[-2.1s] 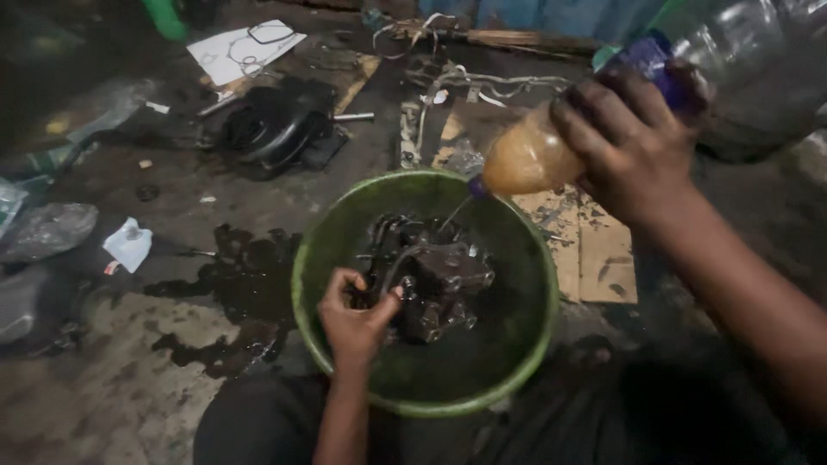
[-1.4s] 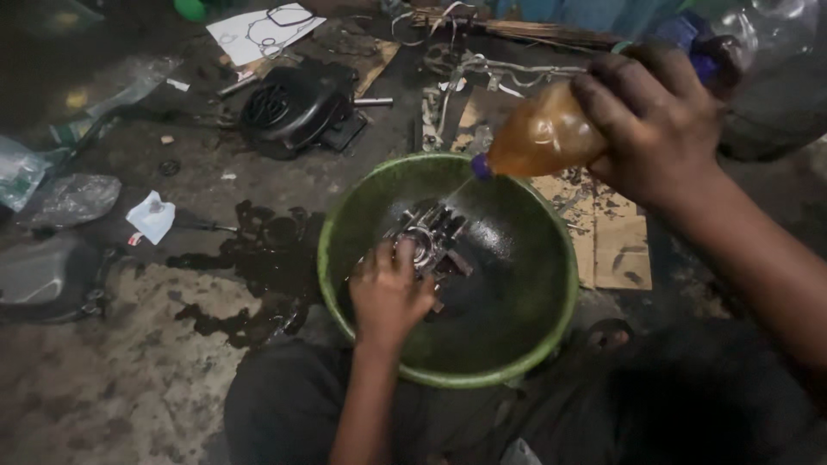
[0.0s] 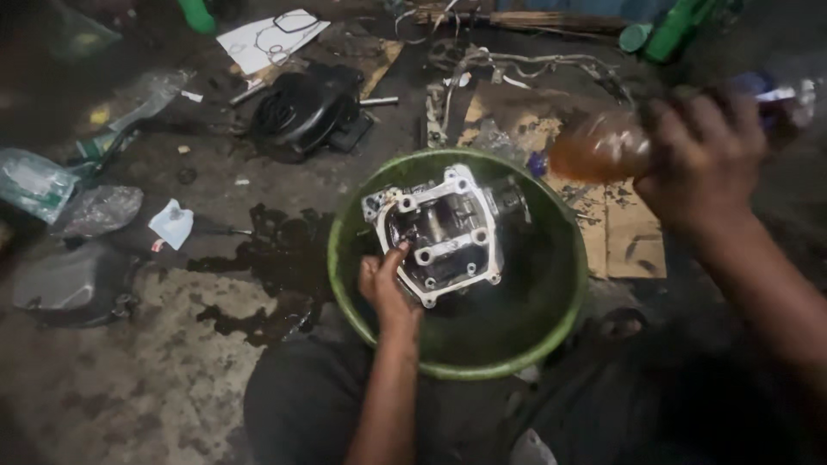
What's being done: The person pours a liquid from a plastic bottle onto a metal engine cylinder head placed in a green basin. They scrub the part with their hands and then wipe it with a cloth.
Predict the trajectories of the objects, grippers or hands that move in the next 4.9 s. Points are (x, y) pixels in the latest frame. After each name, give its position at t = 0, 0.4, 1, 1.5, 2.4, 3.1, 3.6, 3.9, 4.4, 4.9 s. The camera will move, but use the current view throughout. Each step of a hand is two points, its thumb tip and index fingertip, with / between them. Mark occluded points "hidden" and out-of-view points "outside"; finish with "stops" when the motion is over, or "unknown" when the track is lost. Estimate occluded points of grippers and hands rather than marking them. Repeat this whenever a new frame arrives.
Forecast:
clear plastic bottle with blue cap: (711, 123) (688, 119) (679, 112) (696, 150) (672, 177) (678, 181) (701, 168) (697, 167) (698, 159) (719, 167)
metal engine cylinder head: (437, 236) (423, 239) (428, 239) (417, 232) (411, 225) (405, 218) (408, 223) (412, 223) (413, 223) (415, 229)
left hand: (401, 250)/(381, 268) (389, 254)/(380, 257) (394, 253)/(388, 253) (376, 253)/(389, 240) (374, 252)/(384, 231) (373, 255)/(385, 233) (377, 251)/(390, 231) (377, 250)/(391, 230) (378, 252)/(391, 231) (378, 259)/(394, 243)
right hand: (655, 144)/(649, 115) (625, 148)/(622, 114) (603, 129)/(603, 110) (623, 169)/(631, 136) (595, 197)/(606, 168) (623, 194)/(620, 166) (651, 177)/(645, 153) (629, 179)/(627, 156) (629, 173)/(631, 145) (662, 195)/(656, 149)

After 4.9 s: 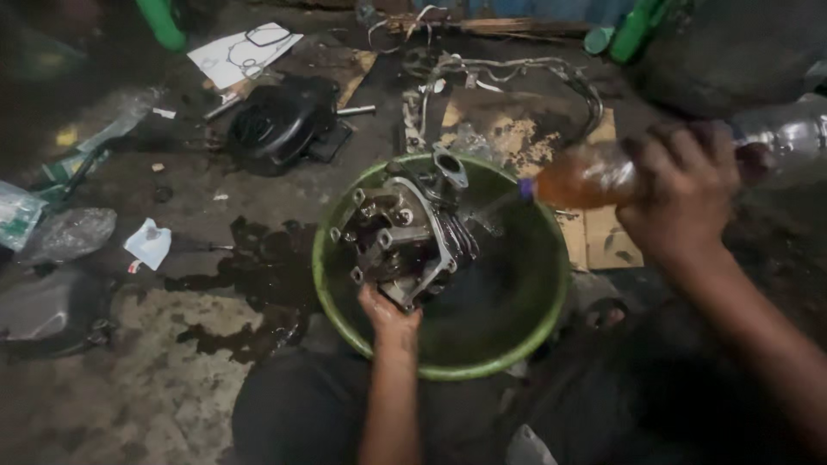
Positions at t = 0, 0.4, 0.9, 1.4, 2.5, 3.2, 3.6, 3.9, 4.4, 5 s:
clear plastic bottle with blue cap: (698, 158) (675, 152) (700, 136) (702, 101) (647, 145) (685, 85) (645, 78) (640, 76) (633, 68) (594, 61)
metal engine cylinder head: (404, 235) (412, 238) (412, 246) (417, 244) (406, 244) (417, 243) (416, 245) (424, 249) (430, 258) (441, 258)
left hand: (370, 268)/(385, 250) (374, 271)/(388, 251) (378, 270)/(389, 252) (374, 271)/(390, 254) (373, 269)/(389, 249) (377, 270)/(391, 251) (377, 266)/(378, 260) (387, 269)/(385, 263) (391, 272)/(383, 280) (404, 270)/(379, 292)
right hand: (645, 187)/(637, 143) (623, 182)/(613, 144) (652, 151)/(643, 118) (636, 133)/(627, 94) (609, 169)/(608, 130) (612, 129)/(604, 82) (574, 149)/(557, 108) (577, 154)/(554, 101) (574, 130)/(555, 83) (541, 119)/(517, 80)

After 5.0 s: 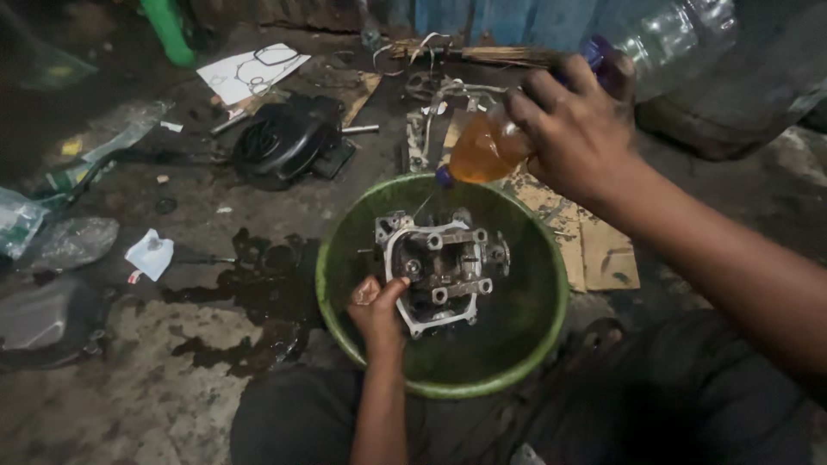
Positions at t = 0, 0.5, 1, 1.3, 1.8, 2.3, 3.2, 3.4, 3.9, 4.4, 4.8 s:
clear plastic bottle with blue cap: (588, 85) (583, 88) (586, 101) (601, 96) (613, 105) (608, 123) (629, 147) (645, 189) (648, 193) (626, 193) (619, 187)
metal engine cylinder head: (437, 271) (433, 273) (429, 270) (429, 269) (424, 267) (422, 265) (412, 256) stops
left hand: (400, 282)/(375, 304) (406, 282)/(385, 301) (395, 280)/(369, 304) (394, 279)/(369, 304) (389, 278)/(366, 302) (385, 275)/(363, 301) (367, 281)/(380, 269) (367, 278)/(381, 266) (367, 281)/(379, 269) (366, 284)/(381, 271) (368, 288)/(383, 278)
right hand: (537, 138)/(515, 101) (534, 148)/(514, 107) (522, 151)/(520, 118) (552, 141)/(529, 105) (549, 159)/(534, 126) (555, 186)/(530, 148) (566, 164)/(556, 143) (589, 213)/(579, 179) (581, 225)/(573, 187) (565, 226)/(552, 187) (570, 208)/(561, 184)

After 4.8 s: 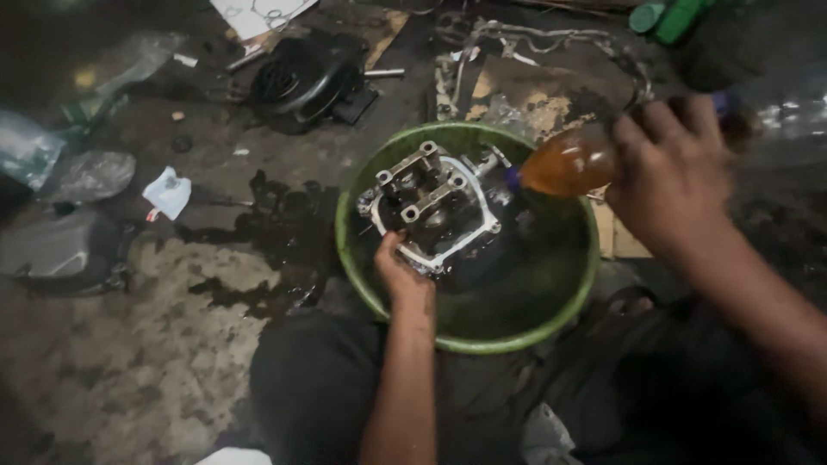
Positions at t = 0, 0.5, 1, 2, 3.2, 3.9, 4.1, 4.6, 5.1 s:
clear plastic bottle with blue cap: (685, 136) (706, 143) (697, 121) (695, 88) (697, 71) (717, 55) (699, 48) (680, 32) (670, 34)
metal engine cylinder head: (432, 208) (431, 211) (432, 216) (444, 218) (449, 221) (454, 230) (459, 223) (466, 227) (465, 229)
left hand: (391, 234)/(406, 226) (386, 233)/(401, 229) (394, 239)/(402, 231) (404, 241)/(401, 236) (407, 244)/(408, 236) (411, 241)/(382, 251) (421, 232)/(392, 241) (432, 238)/(402, 246) (428, 238)/(400, 249)
right hand: (623, 158)/(616, 130) (641, 197)/(629, 142) (628, 174)/(612, 128) (613, 162)/(595, 113) (613, 147)/(597, 103) (614, 111)/(609, 77) (614, 111)/(600, 73) (594, 105)/(575, 69) (593, 111)/(571, 67)

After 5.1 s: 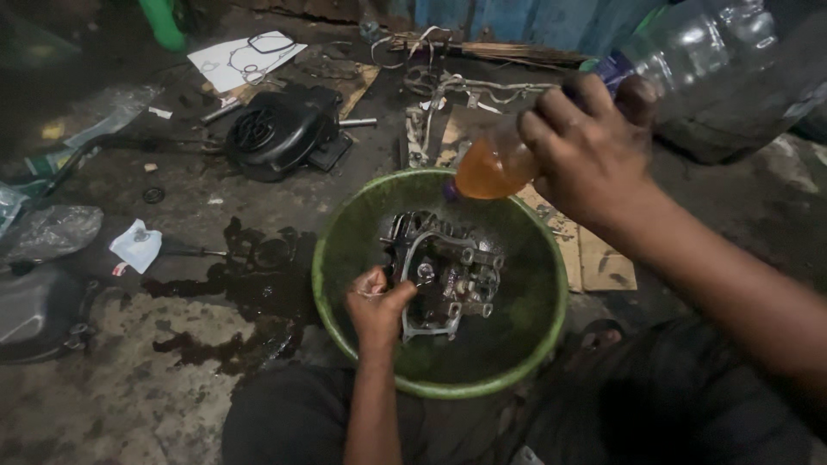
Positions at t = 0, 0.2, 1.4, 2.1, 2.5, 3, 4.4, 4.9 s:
clear plastic bottle with blue cap: (610, 98) (603, 100) (586, 116) (626, 204) (632, 196) (645, 197) (631, 186) (602, 201)
metal engine cylinder head: (441, 275) (443, 276) (436, 279) (405, 257) (435, 268) (461, 262) (446, 248) (437, 240)
left hand: (405, 286)/(377, 298) (408, 287)/(378, 299) (400, 286)/(370, 301) (379, 272)/(353, 288) (424, 274)/(408, 253) (461, 259)/(460, 244) (446, 241)/(430, 182) (427, 234)/(428, 193)
right hand: (551, 163)/(527, 126) (542, 152)/(521, 122) (536, 158)/(523, 127) (617, 220)/(638, 189) (622, 208)/(644, 178) (636, 213)/(657, 185) (608, 199)/(649, 173) (567, 226)/(548, 169)

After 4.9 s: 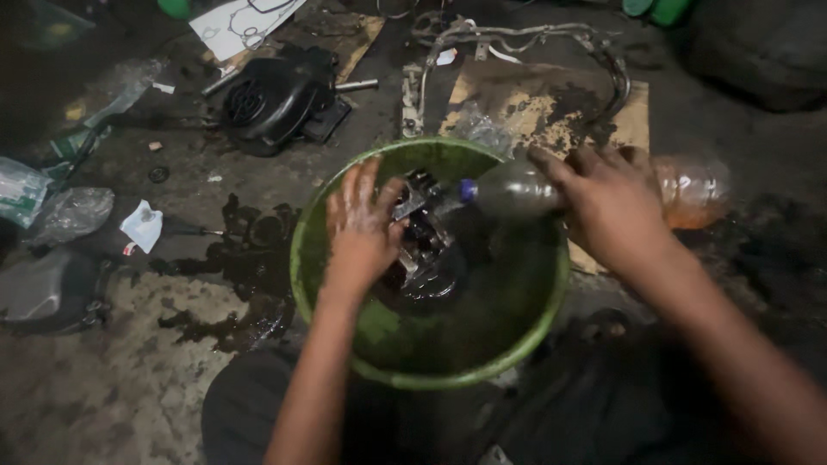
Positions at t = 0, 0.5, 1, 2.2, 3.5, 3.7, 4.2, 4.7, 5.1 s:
clear plastic bottle with blue cap: (601, 191) (592, 199) (615, 207) (569, 228) (591, 224) (586, 226) (574, 225) (565, 213) (567, 206)
metal engine cylinder head: (411, 232) (403, 231) (413, 248) (394, 243) (396, 231) (392, 230) (385, 231) (378, 227) (377, 226)
left hand: (402, 225)/(399, 180) (408, 228)/(417, 219) (454, 263)/(452, 237) (427, 254)/(426, 235) (405, 255)/(415, 244) (402, 254)/(411, 248) (431, 261)/(421, 222) (422, 258)/(404, 233) (419, 255)/(419, 244)
right hand: (558, 220)/(535, 152) (552, 210)/(514, 176) (563, 220)/(531, 182) (525, 249)/(497, 194) (534, 242)/(506, 192) (535, 256)/(508, 198) (549, 240)/(557, 183) (548, 227)/(568, 169) (552, 220)/(575, 163)

